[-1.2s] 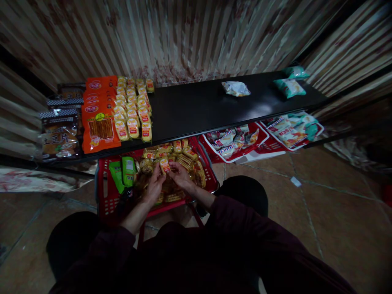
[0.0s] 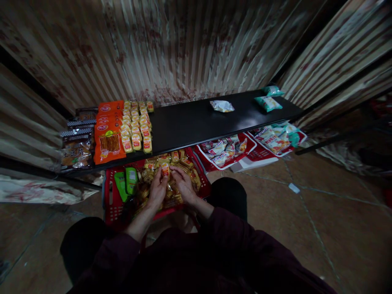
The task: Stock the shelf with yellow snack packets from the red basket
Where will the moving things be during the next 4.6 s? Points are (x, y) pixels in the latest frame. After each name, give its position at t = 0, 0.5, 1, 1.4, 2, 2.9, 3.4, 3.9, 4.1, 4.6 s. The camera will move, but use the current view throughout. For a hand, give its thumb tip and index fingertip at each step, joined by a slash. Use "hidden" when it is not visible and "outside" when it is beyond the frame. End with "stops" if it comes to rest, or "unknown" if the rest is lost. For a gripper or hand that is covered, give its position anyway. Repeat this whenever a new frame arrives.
yellow snack packet with red label: (165, 171) (167, 171) (165, 170) (166, 172) (166, 174) (167, 167) (166, 164) (169, 163) (169, 163) (169, 159)
right hand: (173, 171)/(170, 168) (175, 171)/(170, 168) (175, 169)/(168, 167) (177, 167)/(170, 165) (170, 177)/(165, 167) (176, 174)/(167, 162) (172, 171)/(167, 162) (169, 167)/(168, 161) (171, 167)/(168, 162) (172, 163)/(169, 158)

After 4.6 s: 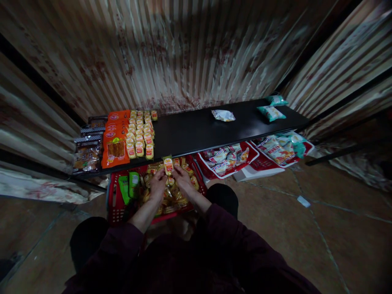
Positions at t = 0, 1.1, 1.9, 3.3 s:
yellow snack packet with red label: (168, 166) (166, 147) (164, 136) (160, 120)
left hand: (168, 177)/(167, 169) (166, 158)/(165, 151) (164, 146)/(163, 140) (161, 125)/(162, 124)
right hand: (172, 170)/(169, 165) (169, 152)/(167, 149) (167, 142)/(166, 138) (163, 127)/(162, 123)

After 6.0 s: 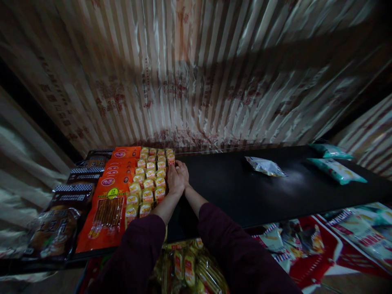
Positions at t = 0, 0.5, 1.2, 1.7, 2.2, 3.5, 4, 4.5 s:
right hand: (176, 168)/(174, 163) (176, 168)/(173, 162) (180, 181)/(175, 175) (182, 221)/(176, 213) (198, 280)/(190, 273) (203, 290)/(200, 269) (201, 289)/(196, 275) unknown

